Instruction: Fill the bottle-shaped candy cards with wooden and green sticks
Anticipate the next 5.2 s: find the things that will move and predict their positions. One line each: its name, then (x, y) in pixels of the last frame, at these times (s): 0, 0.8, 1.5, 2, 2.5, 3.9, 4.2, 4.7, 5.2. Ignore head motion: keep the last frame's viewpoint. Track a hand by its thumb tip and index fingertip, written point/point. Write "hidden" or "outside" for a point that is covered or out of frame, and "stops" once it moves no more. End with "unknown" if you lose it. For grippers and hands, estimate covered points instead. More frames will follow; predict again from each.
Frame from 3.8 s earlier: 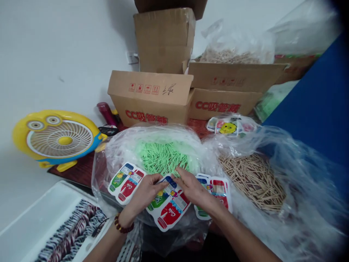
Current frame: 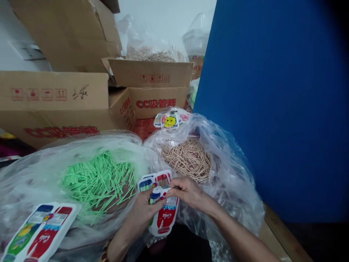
bottle-shaped candy card: (162, 210) (162, 210) (159, 210) (159, 212) (161, 212) (161, 210) (166, 208) (180, 204) (179, 198)
left hand: (167, 198)/(169, 195) (165, 199)/(165, 202) (162, 198)/(162, 200) (162, 199)/(162, 201) (163, 200)/(164, 199) (163, 199)/(163, 200) (169, 197)/(170, 197) (183, 193)/(183, 189) (183, 188)/(183, 182)
right hand: (166, 193)/(173, 197) (199, 162)/(198, 160) unknown

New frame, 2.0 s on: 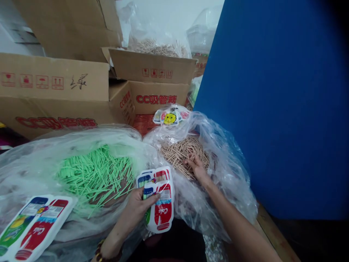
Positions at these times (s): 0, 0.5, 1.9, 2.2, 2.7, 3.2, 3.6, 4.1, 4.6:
bottle-shaped candy card: (158, 207) (160, 207) (159, 205) (164, 203) (179, 199) (178, 194) (176, 186) (171, 182) (168, 183)
bunch of wooden sticks: (190, 159) (187, 159) (185, 162) (195, 158) (194, 161) (193, 163) (183, 177) (178, 172) (175, 173)
left hand: (161, 194)/(161, 196) (162, 195)/(163, 194) (162, 194)/(162, 195) (168, 192)/(169, 193) (183, 188)/(182, 185) (182, 184)/(182, 178) (179, 177)/(180, 176) (173, 175)/(172, 173) (172, 176)/(171, 174)
right hand: (186, 160)/(184, 160) (184, 162)/(184, 157) (184, 161)/(183, 160) (196, 153)/(194, 153) (196, 155)/(196, 154) (194, 160)/(193, 159) (185, 168)/(178, 159) (176, 180)/(174, 173) (174, 179)/(172, 172)

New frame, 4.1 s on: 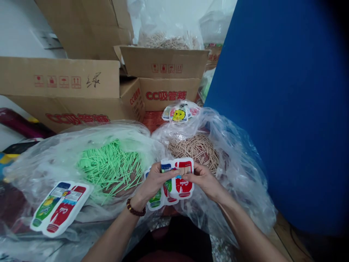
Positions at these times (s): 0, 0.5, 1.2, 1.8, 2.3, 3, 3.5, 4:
bottle-shaped candy card: (177, 178) (175, 179) (166, 183) (162, 184) (167, 188) stops
bunch of wooden sticks: (185, 170) (182, 170) (174, 172) (172, 175) (176, 181) stops
single wooden stick: hidden hidden hidden (199, 145) (185, 157) (181, 159) (179, 161) (181, 167)
left hand: (179, 172)/(179, 170) (178, 173)/(178, 171) (171, 175)/(171, 175) (167, 179)/(167, 179) (172, 184)/(174, 178) (174, 184)/(169, 186) (174, 185)/(172, 184) (175, 184)/(172, 184)
right hand: (183, 177)/(181, 170) (181, 175)/(179, 169) (204, 151)/(204, 155) (202, 141)/(202, 143) (193, 148)/(194, 151) (184, 153)/(186, 156) (182, 154)/(184, 156) (182, 159)/(183, 162)

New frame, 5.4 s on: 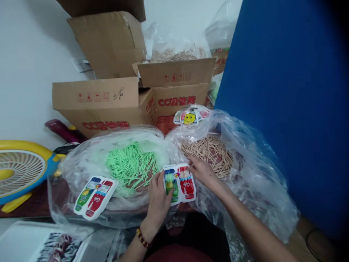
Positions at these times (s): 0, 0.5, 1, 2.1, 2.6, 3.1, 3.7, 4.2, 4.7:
bottle-shaped candy card: (95, 196) (87, 198) (94, 199) (132, 250) (144, 252) (142, 245) (129, 239) (131, 235) (133, 237)
left hand: (171, 185)/(164, 170) (112, 186)/(110, 180) (87, 187)/(83, 189) (132, 225)/(131, 233) (142, 226)/(138, 240) (142, 226)/(138, 237) (123, 229)/(122, 241) (126, 224)/(128, 234) (128, 223)/(130, 232)
right hand: (189, 166)/(186, 159) (175, 193)/(170, 191) (170, 193)/(166, 193) (136, 216)/(138, 221) (147, 219)/(150, 225) (146, 217)/(149, 222) (130, 188)/(131, 190) (132, 178)/(131, 176) (134, 189)/(133, 179)

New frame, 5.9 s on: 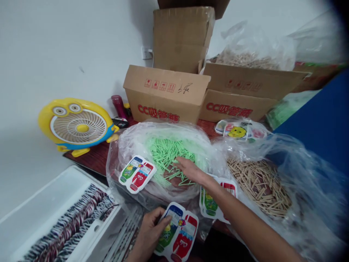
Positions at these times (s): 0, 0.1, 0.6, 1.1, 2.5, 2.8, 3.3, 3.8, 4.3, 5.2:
bottle-shaped candy card: (177, 232) (177, 235) (178, 233) (178, 231) (198, 213) (210, 220) (218, 212) (209, 195) (197, 185) (198, 185)
bunch of green sticks: hidden hidden hidden (182, 173) (216, 173) (222, 176) (214, 188) (198, 184) (190, 173) (191, 175)
left hand: (172, 216)/(169, 225) (173, 217)/(170, 226) (173, 217)/(171, 225) (172, 215)/(169, 224) (189, 192)/(186, 203) (198, 195)/(196, 205) (202, 191)/(200, 194) (193, 179)/(193, 181) (186, 169)/(187, 171) (188, 173)/(188, 169)
right hand: (176, 165)/(175, 167) (184, 176)/(181, 177) (182, 181)/(180, 182) (178, 171)/(174, 174) (213, 168)/(208, 172) (224, 171)/(217, 168) (219, 176)/(208, 173) (202, 168)/(200, 170) (196, 161)/(195, 168) (196, 164)/(197, 170)

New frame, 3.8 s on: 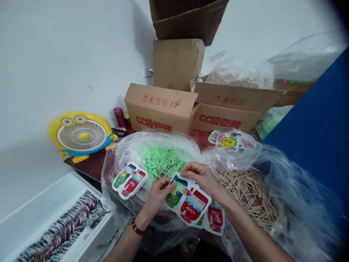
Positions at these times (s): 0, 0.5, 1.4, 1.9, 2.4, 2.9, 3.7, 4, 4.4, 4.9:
bottle-shaped candy card: (188, 199) (179, 190) (181, 190) (209, 196) (233, 206) (224, 207) (223, 212) (222, 217) (220, 228) (221, 224)
bunch of green sticks: (179, 188) (174, 179) (175, 180) (200, 183) (223, 193) (215, 194) hidden hidden hidden hidden
left hand: (176, 183)/(177, 186) (171, 175)/(173, 177) (172, 178)/(173, 175) (204, 191)/(203, 186) (228, 202)/(225, 196) (222, 207)/(217, 194) (229, 204)/(219, 191) (230, 209)/(225, 205) (227, 223)/(225, 223) (224, 218)/(221, 218)
right hand: (183, 174)/(182, 175) (180, 168)/(179, 174) (180, 170)/(181, 176) (210, 179)/(206, 172) (233, 192)/(231, 192) (222, 190)/(227, 196) (227, 197)/(226, 199) (229, 204)/(227, 207) (228, 218)/(227, 220) (230, 214)/(230, 220)

